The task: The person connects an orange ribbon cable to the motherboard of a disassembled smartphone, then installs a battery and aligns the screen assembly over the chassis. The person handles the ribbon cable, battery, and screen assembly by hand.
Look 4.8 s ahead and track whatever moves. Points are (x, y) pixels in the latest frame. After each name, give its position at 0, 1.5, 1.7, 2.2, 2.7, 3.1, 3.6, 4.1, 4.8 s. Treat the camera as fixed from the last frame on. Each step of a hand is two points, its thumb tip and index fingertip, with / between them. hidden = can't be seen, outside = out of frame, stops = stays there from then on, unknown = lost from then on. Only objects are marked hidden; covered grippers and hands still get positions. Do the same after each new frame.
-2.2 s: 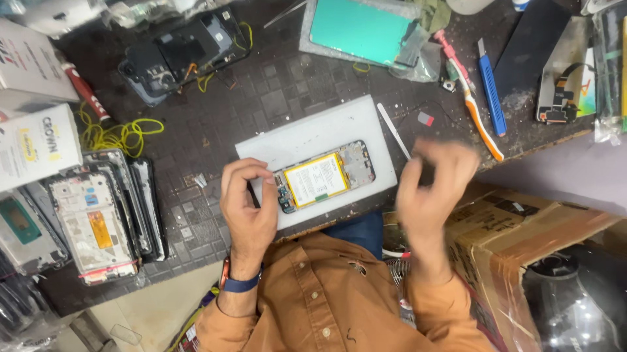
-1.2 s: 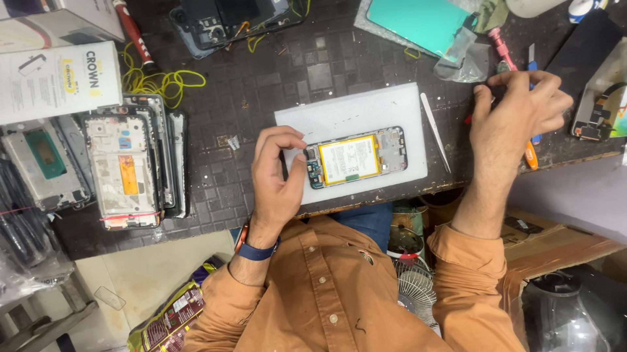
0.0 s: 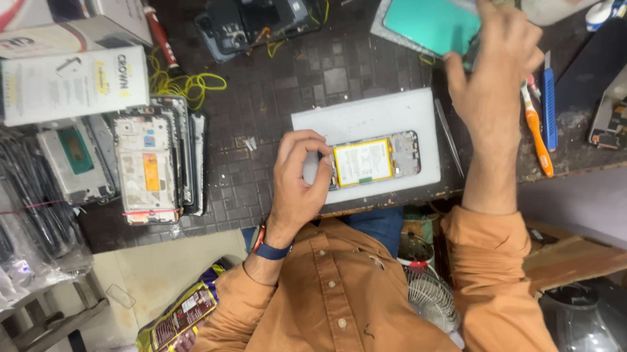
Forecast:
phone chassis with yellow-edged battery: (370, 160) (370, 160) (370, 160) (387, 159) (384, 162) (383, 144) (352, 133) (359, 134) (359, 136)
black phone screen assembly with teal backing: (436, 22) (415, 167) (456, 188) (463, 186) (453, 183) (466, 189) (411, 167) (393, 145) (391, 148)
left hand: (324, 160)/(325, 151) (338, 157)/(332, 139) (389, 187)/(373, 131) (388, 185)/(389, 136) (387, 185)/(386, 135) (390, 170)/(373, 109) (333, 123)/(388, 108) (338, 130)/(385, 124) (339, 131)/(382, 141)
right hand: (453, 66)/(480, 15) (421, 186)/(402, 160) (458, 204)/(442, 183) (465, 200)/(452, 181) (452, 197)/(443, 175) (450, 204)/(454, 182) (397, 190)/(411, 152) (383, 167)/(395, 134) (379, 167)/(391, 136)

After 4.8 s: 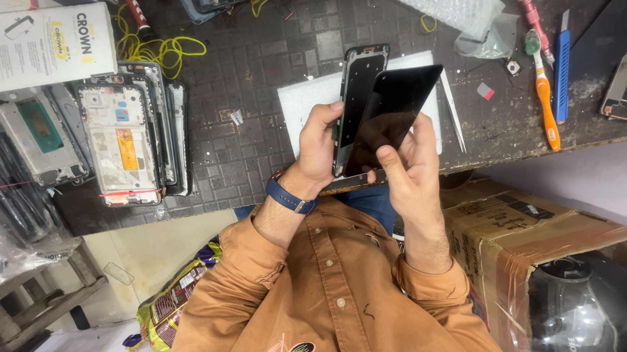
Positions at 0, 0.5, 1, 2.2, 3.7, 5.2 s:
phone chassis with yellow-edged battery: (357, 108) (355, 108) (349, 112) (353, 111) (379, 118) (377, 120)
black phone screen assembly with teal backing: (392, 120) (390, 122) (382, 119) (384, 118) (425, 124) (413, 121)
left hand: (335, 102)/(383, 113) (336, 103)/(386, 116) (338, 104)/(386, 123) (346, 109)/(386, 121) (386, 133)/(381, 83) (381, 137)/(381, 85)
right hand: (380, 143)/(394, 107) (378, 146)/(388, 116) (374, 146)/(387, 111) (377, 146)/(404, 105) (391, 169)/(419, 123) (381, 178)/(390, 121)

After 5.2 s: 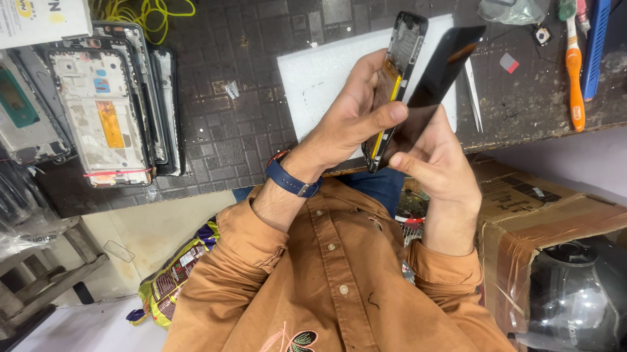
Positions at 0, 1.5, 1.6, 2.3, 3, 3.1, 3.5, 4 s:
phone chassis with yellow-edged battery: (393, 91) (377, 86) (376, 88) (371, 91) (402, 96) (402, 98) (378, 103) (378, 103)
black phone screen assembly with teal backing: (432, 93) (385, 86) (381, 87) (385, 90) hidden hidden hidden hidden
left hand: (397, 111)/(397, 51) (356, 83)/(406, 75) (351, 88)/(406, 59) (376, 87)/(407, 53) (408, 129)/(423, 49) (409, 129)/(427, 54) (345, 133)/(350, 85) (310, 139)/(319, 119)
right hand: (393, 157)/(404, 94) (344, 156)/(423, 87) (345, 159)/(415, 87) (389, 157)/(409, 102) (442, 135)/(462, 118) (437, 135)/(459, 114) (407, 147)/(414, 132) (357, 160)/(339, 141)

